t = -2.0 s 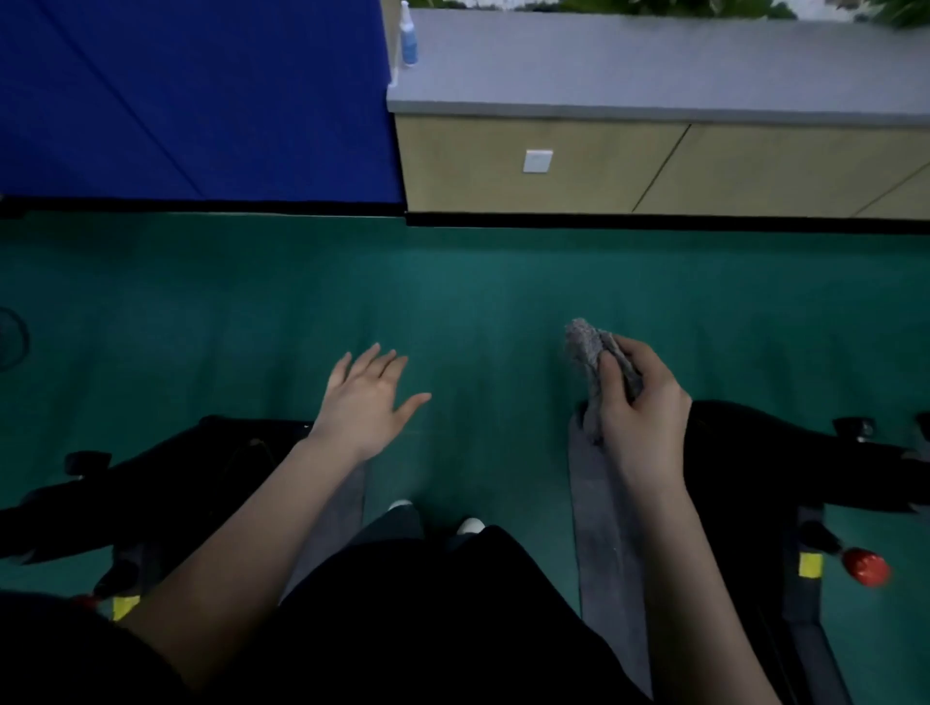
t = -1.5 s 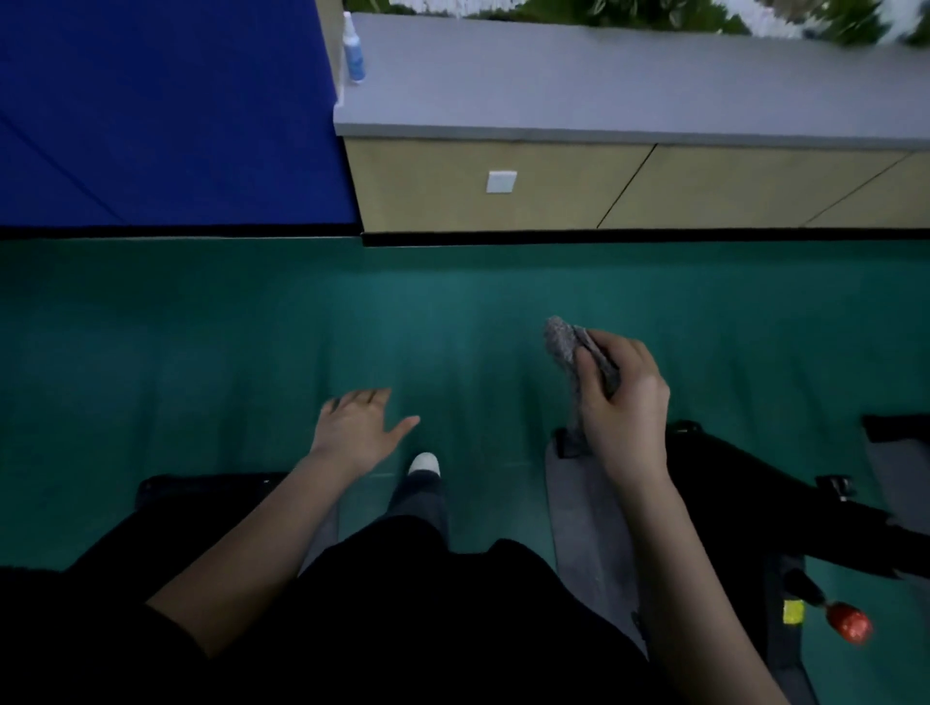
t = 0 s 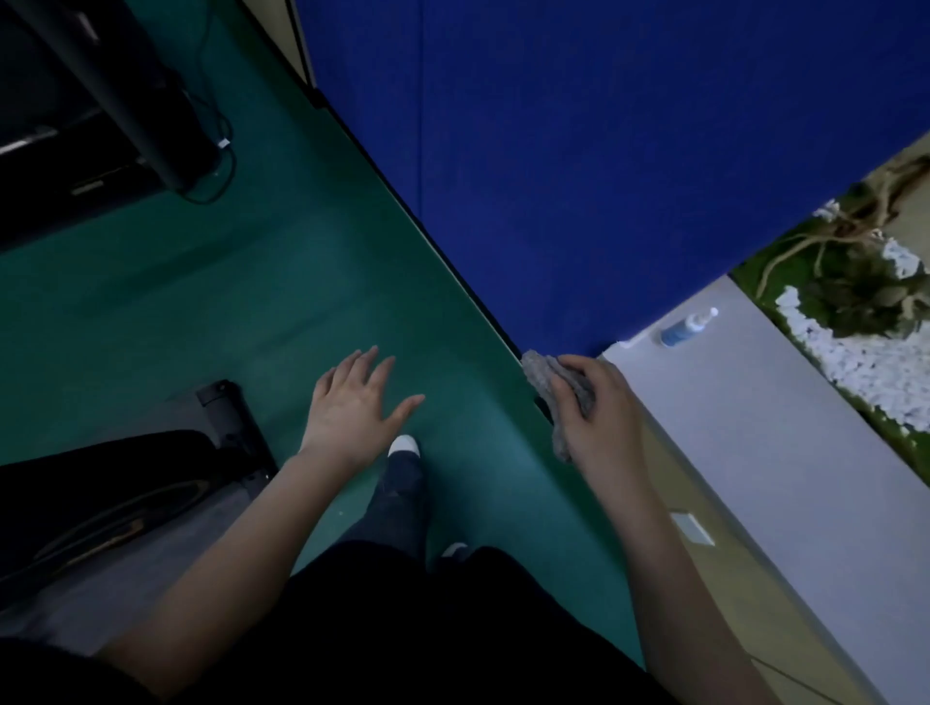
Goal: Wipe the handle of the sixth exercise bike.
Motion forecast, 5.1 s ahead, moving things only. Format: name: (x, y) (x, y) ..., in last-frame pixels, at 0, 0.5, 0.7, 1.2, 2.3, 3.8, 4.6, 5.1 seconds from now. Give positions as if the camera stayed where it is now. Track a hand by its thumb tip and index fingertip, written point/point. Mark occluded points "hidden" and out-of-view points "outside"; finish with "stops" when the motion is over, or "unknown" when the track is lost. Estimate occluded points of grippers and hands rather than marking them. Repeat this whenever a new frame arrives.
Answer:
gray cleaning cloth: (555, 390) (425, 212) (389, 173) (370, 69) outside outside outside outside
left hand: (417, 392)/(388, 350) (336, 245)/(307, 227) (302, 230)/(272, 221) (271, 159)/(233, 162) (38, 66)/outside outside outside outside
right hand: (554, 376)/(557, 361) (421, 201)/(424, 195) (384, 164)/(382, 159) (365, 61)/(359, 58) outside outside outside outside

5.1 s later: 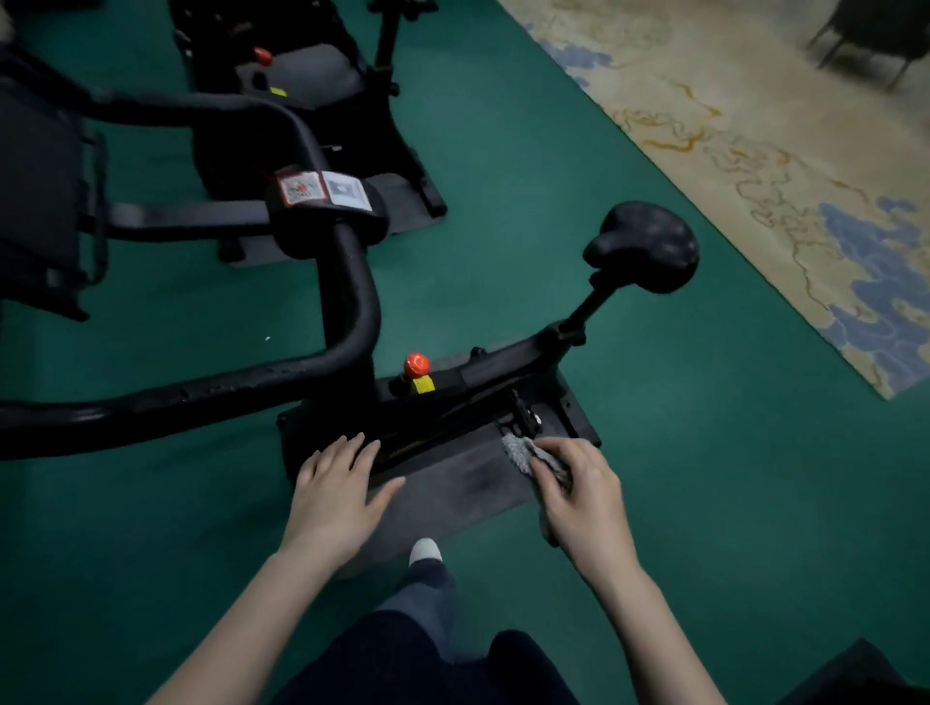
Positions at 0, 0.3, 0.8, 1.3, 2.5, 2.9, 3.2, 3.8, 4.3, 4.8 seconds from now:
gray cleaning cloth: (535, 464) (491, 382) (424, 308) (416, 280) (206, 298) outside outside outside outside outside
left hand: (399, 469)/(374, 427) (369, 437)/(338, 407) (291, 441)/(238, 442) (284, 443)/(209, 477) (47, 467)/outside outside outside (14, 452)/outside (11, 447)/outside (3, 451)/outside
right hand: (534, 462)/(529, 452) (493, 381)/(486, 372) (424, 312)/(414, 306) (423, 285)/(411, 278) (208, 290)/(180, 285) outside outside outside outside outside

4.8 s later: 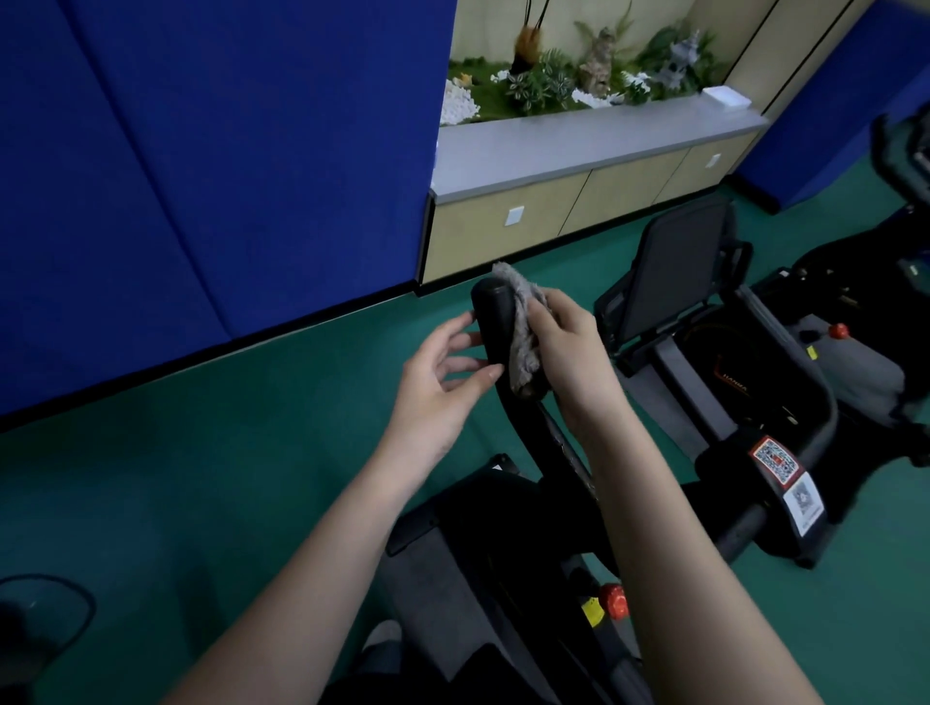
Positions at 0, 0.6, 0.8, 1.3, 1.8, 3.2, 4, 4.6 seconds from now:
gray cleaning cloth: (522, 320) (527, 347) (529, 360) (543, 397) (519, 407) (486, 355) (496, 334) (523, 275)
left hand: (499, 367)/(480, 310) (497, 370)/(479, 316) (502, 375)/(485, 322) (503, 377)/(486, 325) (505, 419)/(507, 378) (536, 424)/(512, 401) (537, 422)/(511, 400) (540, 425)/(519, 400)
right hand: (528, 301)/(509, 314) (526, 312)/(506, 317) (532, 328)/(512, 340) (547, 382)/(545, 367) (530, 409)/(521, 392) (462, 363)/(459, 361) (471, 366)/(485, 365) (526, 252)/(516, 248)

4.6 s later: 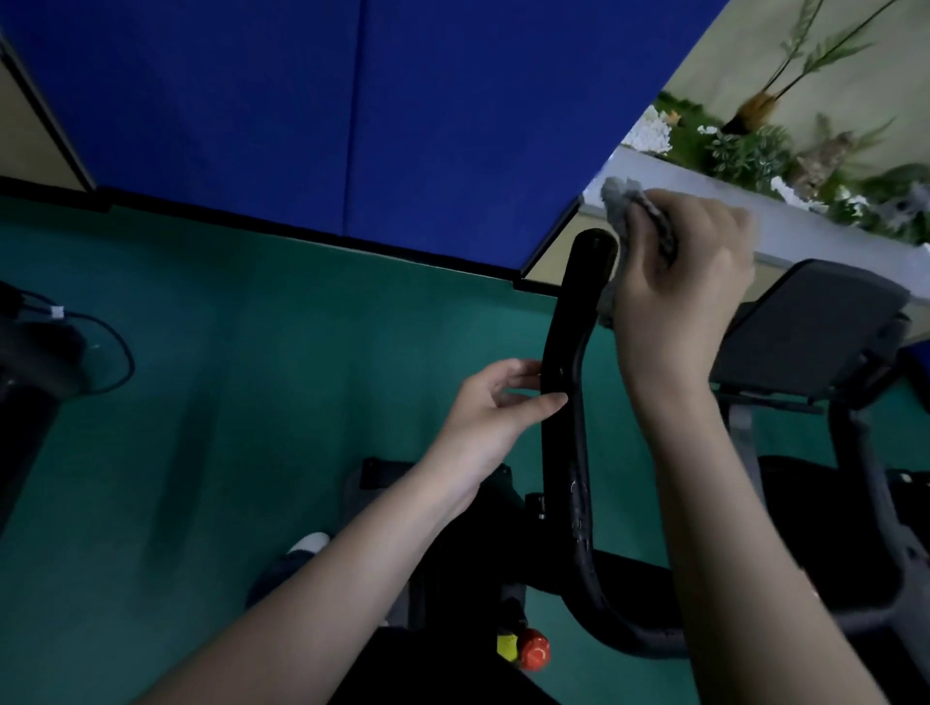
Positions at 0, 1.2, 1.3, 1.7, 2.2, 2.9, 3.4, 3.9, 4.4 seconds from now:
gray cleaning cloth: (632, 233) (583, 411) (596, 418) (587, 423) (587, 437) (589, 446) (584, 467) (595, 488) (577, 488)
left hand: (561, 400)/(555, 370) (569, 322)/(582, 293) (597, 328)/(604, 312) (607, 315)/(590, 322) (610, 324)/(597, 329) (602, 350)/(579, 350) stops
right hand: (649, 204)/(641, 204) (596, 383)/(586, 402) (605, 389)/(600, 388) (584, 396)/(587, 388) (603, 409)/(595, 409) (581, 397)/(559, 402) (594, 427)/(589, 460) (602, 471)/(602, 484) (563, 490)/(588, 490)

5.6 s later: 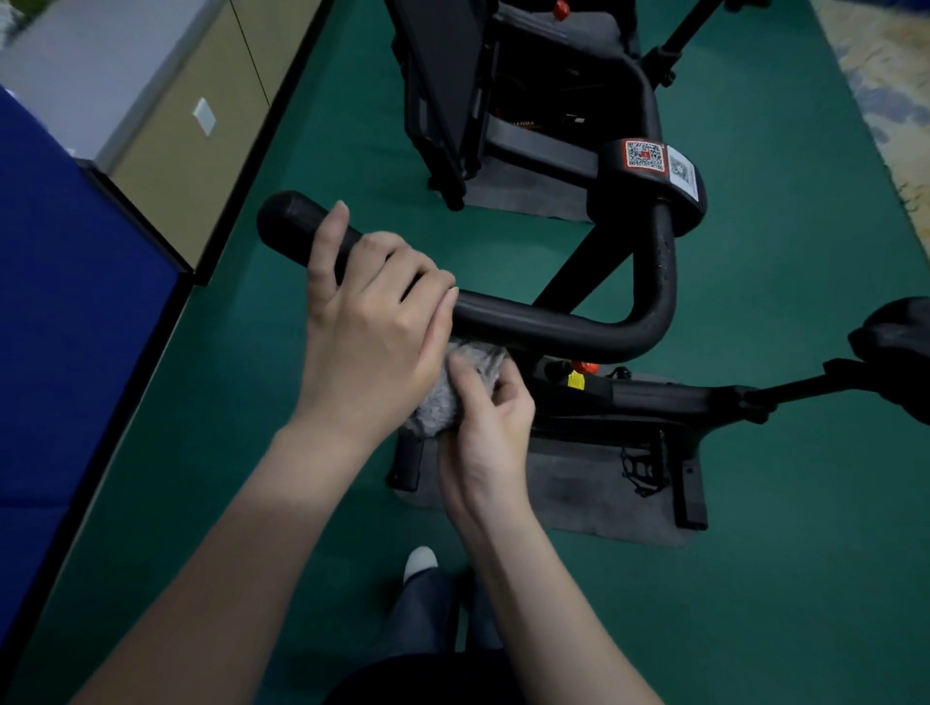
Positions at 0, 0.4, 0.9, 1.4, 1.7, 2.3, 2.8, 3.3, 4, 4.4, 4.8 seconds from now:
gray cleaning cloth: (456, 385) (455, 387) (510, 395) (577, 402) (629, 360) (662, 310) (613, 306) (618, 303) (673, 263) (671, 247) (677, 232)
left hand: (441, 278)/(430, 283) (438, 279)/(431, 278) (518, 300)/(509, 272) (546, 309)/(527, 292) (549, 306)/(530, 295) (546, 306)/(527, 295) (545, 305)/(526, 297) (546, 305)/(525, 299) (609, 306)/(580, 316) (603, 307)/(585, 316) (600, 306)/(585, 321)
right hand: (443, 356)/(450, 351) (450, 358)/(469, 347) (482, 364)/(500, 342) (586, 376)/(599, 358) (610, 374)/(631, 339) (657, 304)/(652, 286) (583, 295)/(577, 299) (624, 294)/(609, 289) (682, 266)/(680, 253) (681, 254)/(675, 239) (683, 236)/(679, 225)

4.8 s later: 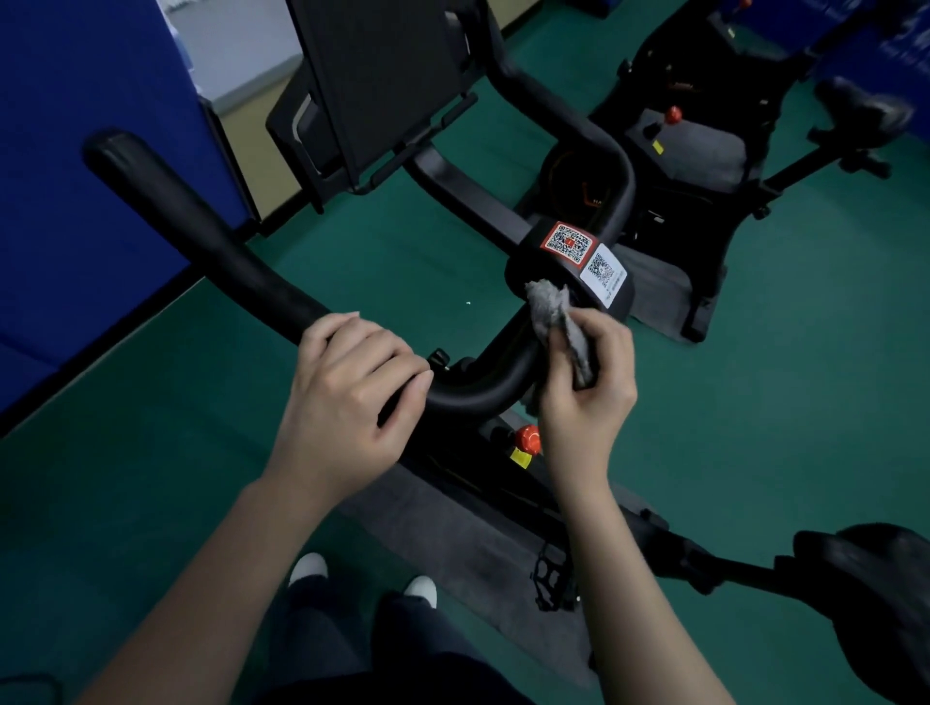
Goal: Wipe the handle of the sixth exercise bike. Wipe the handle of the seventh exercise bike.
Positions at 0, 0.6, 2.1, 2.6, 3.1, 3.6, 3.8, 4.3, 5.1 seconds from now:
gray cleaning cloth: (558, 324) (584, 345) (477, 475) (520, 293) (454, 362) (535, 333) (555, 382) (628, 558) outside
left hand: (419, 357)/(416, 370) (421, 355)/(418, 370) (458, 358)/(445, 368) (438, 355)/(424, 369) (389, 340)/(389, 351) (405, 349)/(398, 349) (463, 386)/(452, 364) (542, 537)/(546, 508) outside
right hand: (563, 331)/(564, 319) (590, 341)/(600, 334) (483, 423)/(464, 414) (508, 279)/(511, 280) (437, 361)/(437, 364) (537, 325)/(532, 320) (558, 382)/(554, 376) (634, 542)/(632, 534) outside

